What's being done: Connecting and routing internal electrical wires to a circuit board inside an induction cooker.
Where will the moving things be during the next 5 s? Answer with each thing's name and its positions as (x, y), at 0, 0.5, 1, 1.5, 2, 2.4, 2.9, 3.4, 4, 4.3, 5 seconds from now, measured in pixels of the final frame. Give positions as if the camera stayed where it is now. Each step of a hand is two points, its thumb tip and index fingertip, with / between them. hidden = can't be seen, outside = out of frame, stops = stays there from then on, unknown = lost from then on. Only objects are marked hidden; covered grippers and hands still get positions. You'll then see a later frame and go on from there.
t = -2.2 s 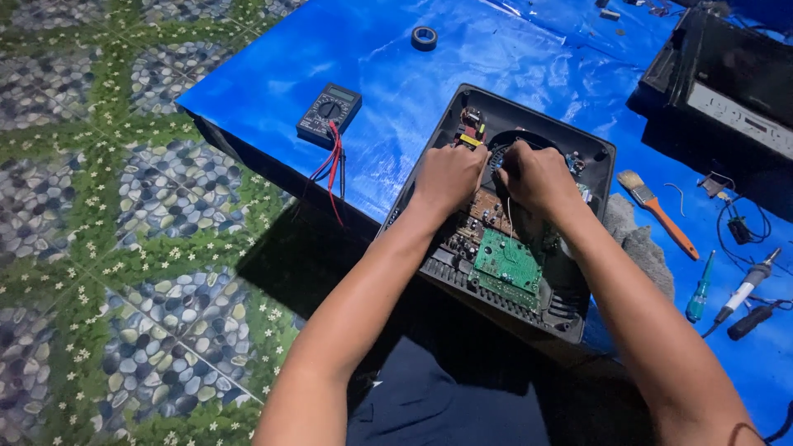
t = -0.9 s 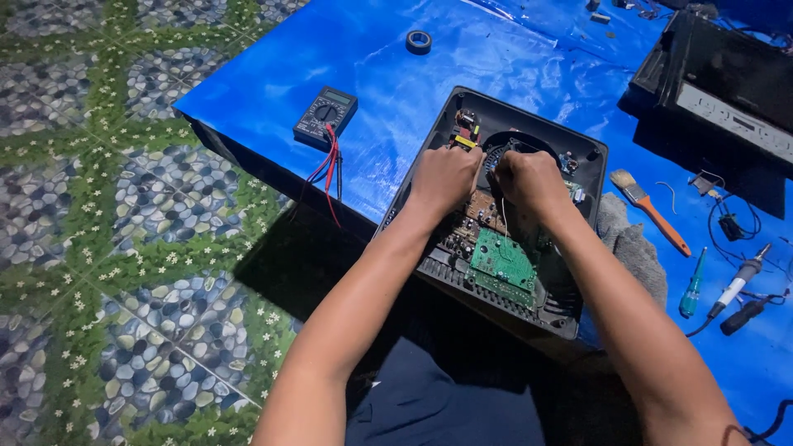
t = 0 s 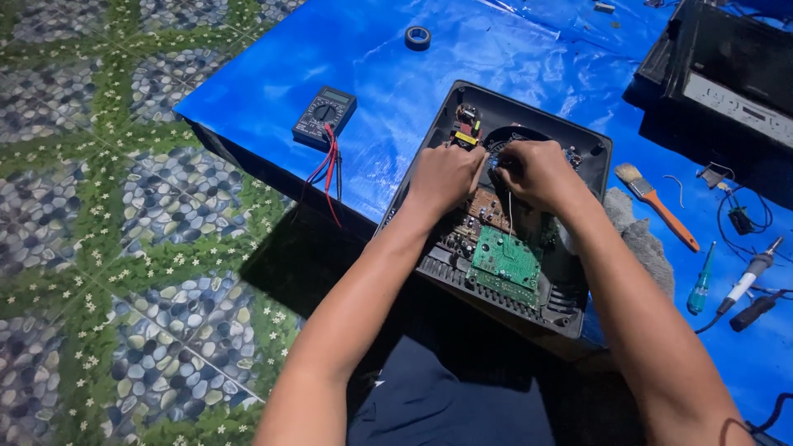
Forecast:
thin white wire: (511, 204) (513, 200) (512, 199) (512, 201) (510, 206) (506, 210) (507, 214) (506, 214) (506, 211) (506, 212) (506, 230)
left hand: (476, 160)/(471, 164) (473, 160)/(470, 164) (473, 159)/(470, 162) (474, 158)/(470, 163) (474, 160)/(466, 166) (416, 135)/(410, 150) (381, 197)/(379, 189) (422, 190)/(420, 185) (459, 180)/(461, 182) (457, 178)/(460, 179) (456, 176)/(461, 170)
right hand: (504, 170)/(501, 158) (510, 166)/(503, 157) (510, 159)/(505, 152) (505, 161)/(502, 146) (506, 163)/(496, 150) (503, 167)/(497, 153) (498, 168)/(493, 155) (497, 163)/(492, 152) (500, 157)/(495, 148) (500, 157)/(495, 147) (471, 173)/(469, 158)

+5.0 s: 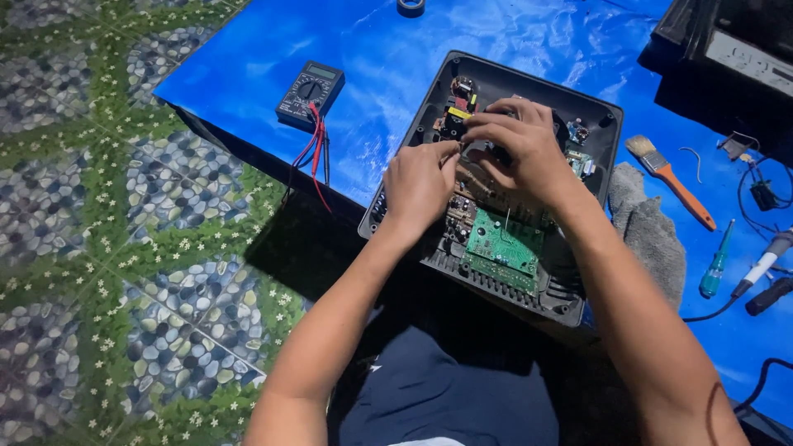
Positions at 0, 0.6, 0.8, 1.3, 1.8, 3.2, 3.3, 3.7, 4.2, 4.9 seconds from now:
left hand: (454, 158)/(459, 151) (445, 153)/(455, 147) (430, 151)/(436, 144) (428, 161)/(428, 162) (425, 173)/(424, 186) (434, 177)/(418, 197) stops
right hand: (471, 154)/(468, 138) (473, 154)/(469, 145) (480, 145)/(475, 133) (480, 151)/(477, 145) (475, 153)/(475, 146) (472, 159)/(470, 151) (474, 160)/(470, 153) (473, 161)/(469, 153) (476, 163)/(474, 153) (489, 167)/(485, 159)

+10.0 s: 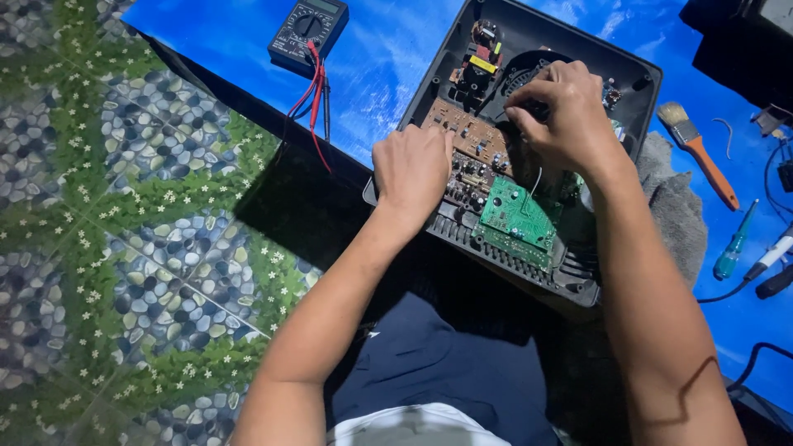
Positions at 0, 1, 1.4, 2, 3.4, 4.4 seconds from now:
thin white wire: (539, 177) (534, 171) (532, 173) (523, 173) (527, 169) (525, 160)
left hand: (447, 133)/(427, 148) (421, 114)/(417, 104) (383, 145)/(377, 131) (383, 132)/(389, 144) (459, 119)/(457, 99) (484, 128)/(486, 128)
right hand: (513, 112)/(515, 108) (523, 128)/(523, 123) (517, 133)/(518, 127) (507, 139)/(506, 133) (511, 136)/(505, 130) (512, 128)/(507, 122)

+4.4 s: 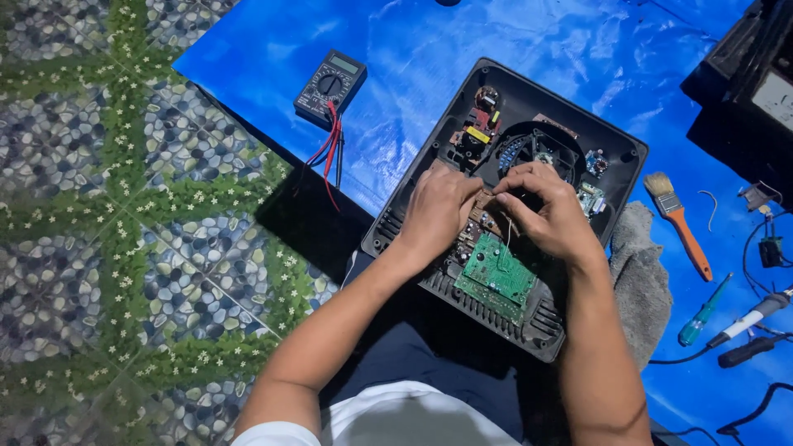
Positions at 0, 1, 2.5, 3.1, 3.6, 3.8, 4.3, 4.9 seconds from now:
thin white wire: (509, 229) (502, 235) (494, 241) stops
left hand: (477, 191)/(480, 190) (434, 195)/(428, 187) (440, 197)/(427, 195) stops
right hand: (501, 197)/(497, 191) (496, 205)/(493, 201) (494, 211)/(493, 209) (492, 209)/(491, 207) (490, 210)/(492, 207) (490, 210)/(490, 209) (489, 212)/(489, 208) (484, 214)/(485, 211)

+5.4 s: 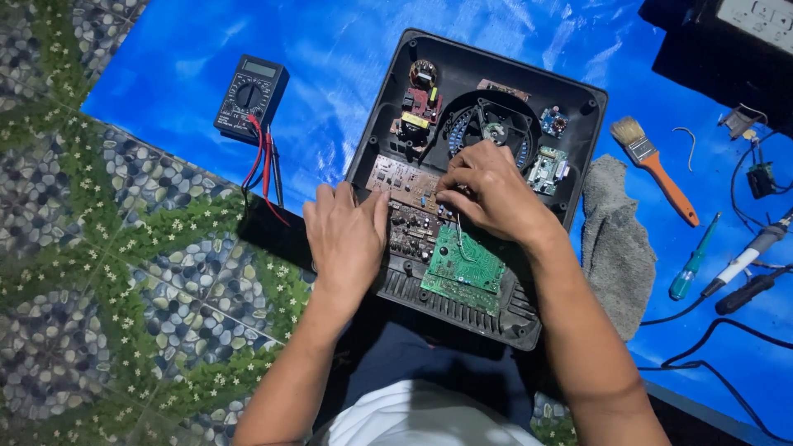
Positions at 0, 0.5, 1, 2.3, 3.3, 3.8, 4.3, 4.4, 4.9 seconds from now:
thin white wire: (458, 224) (454, 224) (450, 225) (445, 229) (483, 211) stops
left hand: (388, 193)/(378, 195) (389, 193)/(379, 200) (390, 193)/(379, 198) (389, 191)/(377, 197) (352, 186)/(345, 159) (283, 224)/(291, 204) (289, 247)/(298, 272) (321, 244)/(322, 259) (376, 265)/(352, 237)
right hand: (444, 195)/(445, 193) (441, 193)/(445, 189) (441, 193)/(445, 190) (440, 193)/(444, 189) (458, 157)/(451, 150) (552, 110)/(539, 96) (601, 192)/(600, 173) (572, 201)/(571, 178) (693, 197)/(708, 173)

